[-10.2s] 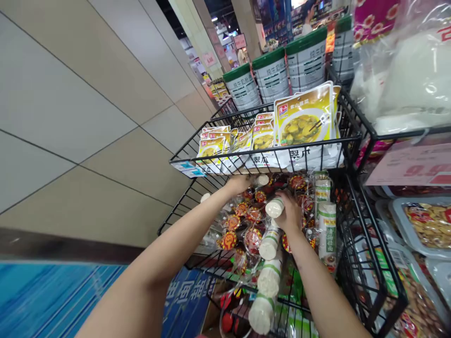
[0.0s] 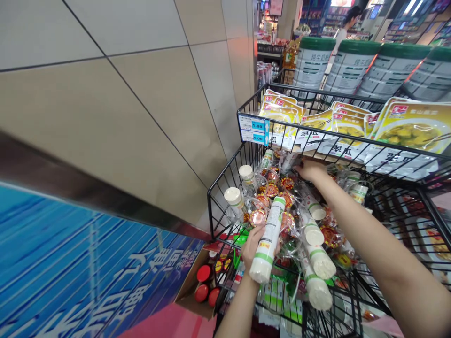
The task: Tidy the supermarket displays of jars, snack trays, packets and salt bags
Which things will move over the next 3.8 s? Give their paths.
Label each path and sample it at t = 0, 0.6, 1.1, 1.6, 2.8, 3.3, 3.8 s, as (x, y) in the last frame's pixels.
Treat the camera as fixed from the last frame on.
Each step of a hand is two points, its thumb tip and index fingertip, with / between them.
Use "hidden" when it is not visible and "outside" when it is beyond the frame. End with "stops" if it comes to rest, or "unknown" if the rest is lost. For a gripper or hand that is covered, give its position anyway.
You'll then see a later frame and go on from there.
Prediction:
white tube pack with green-banded label: (268, 239) (268, 238) (220, 292) (151, 333) (232, 260) stops
left hand: (277, 240)/(265, 228) (277, 240)/(265, 229) (204, 298)/(214, 261) outside/(152, 287) (247, 236)/(242, 229) stops
right hand: (294, 167)/(302, 164) (307, 201)/(305, 204) (310, 200)/(306, 200) (309, 200)/(306, 200) (277, 159)/(282, 160) unknown

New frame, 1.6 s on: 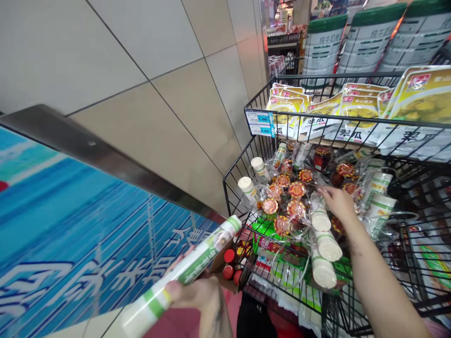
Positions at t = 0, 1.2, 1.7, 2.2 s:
white tube pack with green-banded label: (185, 274) (246, 238) stops
left hand: (174, 280)/(185, 246) (259, 219)/(254, 213) stops
right hand: (320, 190)/(319, 190) (288, 150)/(294, 152) unknown

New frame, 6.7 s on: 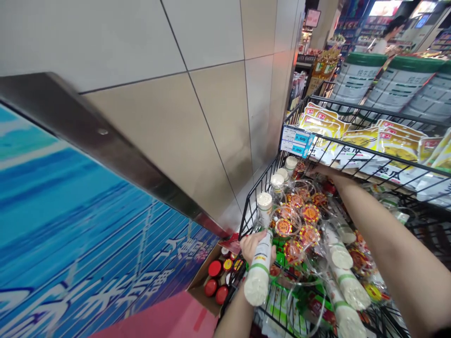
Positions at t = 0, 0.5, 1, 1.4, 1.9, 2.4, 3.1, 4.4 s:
white tube pack with green-banded label: (260, 268) (260, 268) (259, 267) (257, 262) (252, 258) (241, 324) hidden (242, 271)
left hand: (274, 245)/(268, 235) (274, 246)/(268, 235) (274, 245)/(268, 236) (273, 244)/(268, 236) (273, 244)/(266, 238) (267, 274)/(257, 258) unknown

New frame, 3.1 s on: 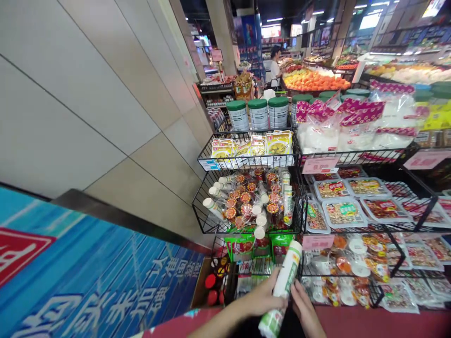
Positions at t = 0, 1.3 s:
white tube pack with green-banded label: (282, 289) (187, 226)
left hand: (289, 314)/(290, 274) (196, 222)/(187, 219)

